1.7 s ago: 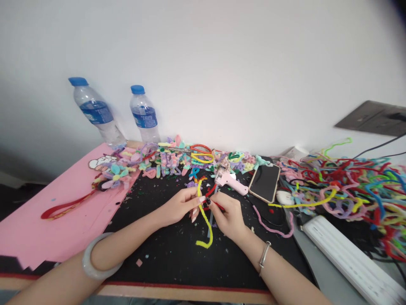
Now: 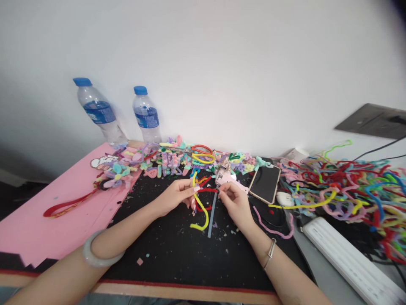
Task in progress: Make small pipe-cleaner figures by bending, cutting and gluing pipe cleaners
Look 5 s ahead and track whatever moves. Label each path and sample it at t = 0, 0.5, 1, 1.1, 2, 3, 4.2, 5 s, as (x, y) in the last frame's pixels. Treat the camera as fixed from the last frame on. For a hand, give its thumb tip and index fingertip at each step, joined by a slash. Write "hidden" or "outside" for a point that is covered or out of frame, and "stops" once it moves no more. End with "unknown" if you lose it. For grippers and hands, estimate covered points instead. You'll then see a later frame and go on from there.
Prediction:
yellow pipe cleaner: (201, 204) (207, 201) (209, 201) (209, 201) (209, 200) (210, 201) (214, 208) (215, 205)
red pipe cleaner: (207, 191) (211, 194) (212, 195) (212, 195) (207, 196) (209, 198) (210, 205) hidden
left hand: (201, 189)/(195, 197) (205, 193)/(199, 199) (206, 202)/(200, 207) (206, 202)/(200, 208) (202, 192)/(200, 189) (205, 200)/(208, 198) (209, 213)/(206, 222) (203, 210)/(201, 216)
right hand: (217, 192)/(218, 194) (211, 199)/(211, 208) (212, 197)/(214, 201) (212, 197)/(216, 196) (215, 193)/(218, 197) (214, 194)/(216, 196) (207, 206)/(211, 210) (208, 204)/(215, 215)

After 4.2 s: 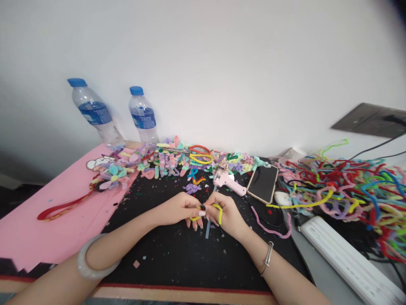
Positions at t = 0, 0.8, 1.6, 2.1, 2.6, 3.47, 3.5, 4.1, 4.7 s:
yellow pipe cleaner: (211, 208) (212, 205) (212, 205) (213, 204) (212, 209) (212, 203) (211, 199) (219, 201) (217, 205)
red pipe cleaner: (207, 206) hidden hidden hidden hidden (208, 196) (208, 194) (210, 199) (214, 211)
left hand: (206, 213)/(203, 223) (200, 210)/(198, 217) (201, 211)/(197, 221) (202, 211)/(199, 223) (206, 217)/(201, 229) (197, 202)/(203, 201) (197, 201)/(203, 200) (200, 206)/(203, 210) (207, 217)/(198, 232)
right hand: (205, 206)/(208, 211) (205, 205)/(213, 216) (204, 205)/(212, 215) (205, 203)/(212, 214) (205, 209)/(214, 221) (206, 201)/(209, 211) (206, 201)/(208, 211) (207, 199)/(215, 211) (206, 211)/(215, 223)

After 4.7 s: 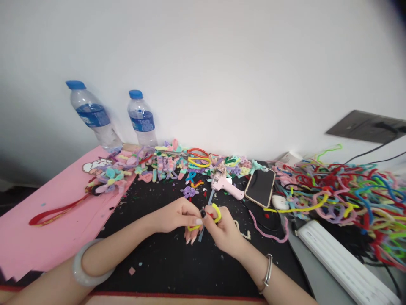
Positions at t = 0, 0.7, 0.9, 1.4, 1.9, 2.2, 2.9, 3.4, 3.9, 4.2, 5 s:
yellow pipe cleaner: (214, 209) (205, 209) (212, 206) (214, 206) (215, 224) (213, 203) (207, 196) (216, 203) (215, 202) (214, 206) (188, 171)
red pipe cleaner: (211, 216) (209, 206) (207, 202) hidden hidden hidden hidden hidden hidden hidden hidden
left hand: (204, 222)/(196, 237) (202, 213)/(200, 226) (200, 216)/(202, 218) (203, 215)/(197, 231) (202, 230)/(198, 242) (208, 215)/(202, 231) (200, 209)/(201, 212) (200, 214)/(200, 216) (200, 214)/(198, 223) (204, 215)/(197, 231) (188, 181)/(193, 181)
right hand: (204, 216)/(213, 227) (212, 201)/(212, 217) (207, 202)/(212, 219) (206, 207)/(214, 219) (204, 226)/(211, 240) (209, 205)/(214, 220) (211, 198)/(212, 214) (205, 203)/(212, 219) (205, 204)/(211, 218) (205, 209)/(211, 221) (217, 171)/(215, 172)

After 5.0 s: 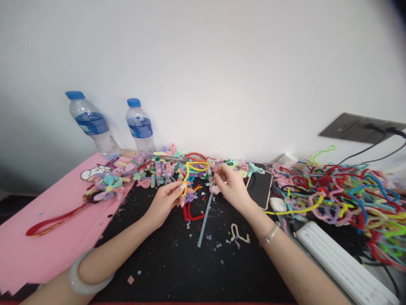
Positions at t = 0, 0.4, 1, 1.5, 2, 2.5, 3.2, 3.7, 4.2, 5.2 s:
yellow pipe cleaner: (187, 175) (185, 174) (185, 172) (188, 174) (196, 180) (195, 179) (186, 177) (189, 179) stops
scissors with red and yellow handles: (190, 161) (186, 160) (216, 162) (214, 195) (211, 198) (211, 200) (206, 190) stops
left hand: (186, 186)/(191, 186) (185, 183)/(188, 183) (182, 182)/(184, 185) (182, 184)/(184, 190) (183, 189)/(181, 203) (185, 189)/(182, 202) (180, 184)/(181, 193) (180, 186)/(181, 197) (178, 184)/(181, 194) (178, 186)/(179, 199)
right hand: (214, 175)/(213, 176) (197, 162)/(194, 159) (218, 169)/(224, 166) (218, 205)/(219, 195) (216, 207)/(218, 203) (215, 207)/(221, 207) (206, 204)/(214, 192) (204, 204)/(216, 197) (203, 200)/(214, 195) (206, 207)/(212, 192)

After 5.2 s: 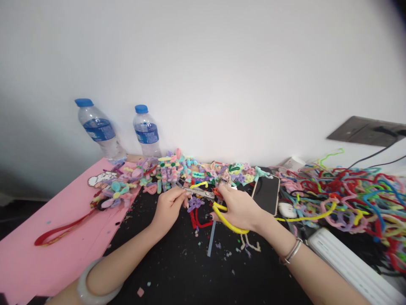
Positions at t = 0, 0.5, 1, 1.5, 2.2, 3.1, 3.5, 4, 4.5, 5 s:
yellow pipe cleaner: (197, 185) (198, 184) (189, 185) (190, 189) (206, 206) (201, 196) stops
scissors with red and yellow handles: (213, 197) (213, 197) (202, 171) (192, 164) (196, 165) stops
smartphone: (266, 195) (266, 195) (266, 195) (266, 195) (266, 195) (265, 191) (265, 189) (269, 187) (275, 181) (274, 166)
left hand: (186, 192)/(187, 206) (188, 192)/(187, 207) (189, 189)/(192, 187) (192, 192)/(194, 185) (205, 207)/(204, 213) (200, 199)/(198, 208) stops
right hand: (214, 214)/(220, 199) (211, 207)/(222, 204) (205, 175)/(210, 169) (197, 165)/(197, 162) (216, 200)/(216, 208) (258, 188)/(278, 183) (253, 190)/(274, 185) (267, 192)/(280, 178) (275, 191)/(287, 177) (269, 178)/(284, 167)

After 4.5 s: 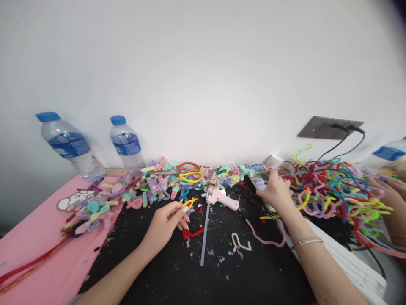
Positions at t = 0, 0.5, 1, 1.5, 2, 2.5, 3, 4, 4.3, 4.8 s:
yellow pipe cleaner: (188, 203) (188, 203) (188, 202) (195, 213) (195, 222) (195, 220) (195, 218) (207, 211) stops
smartphone: (258, 179) (256, 165) (249, 170) (254, 178) stops
left hand: (187, 208)/(186, 217) (187, 208)/(187, 216) (187, 208)/(187, 216) (193, 216)/(191, 227) (195, 221)/(191, 232) (195, 221)/(191, 235) (194, 217)/(191, 234) (170, 195)/(171, 193) (176, 199)/(177, 198) (180, 208)/(183, 215)
right hand: (259, 189)/(268, 174) (253, 177)/(265, 165) (248, 182)/(256, 170) (221, 198)/(220, 198) (203, 220)/(208, 230) (202, 219)/(203, 227) (201, 218)/(202, 227) (215, 213)/(220, 224) (218, 209)/(220, 221) (214, 210)/(217, 222)

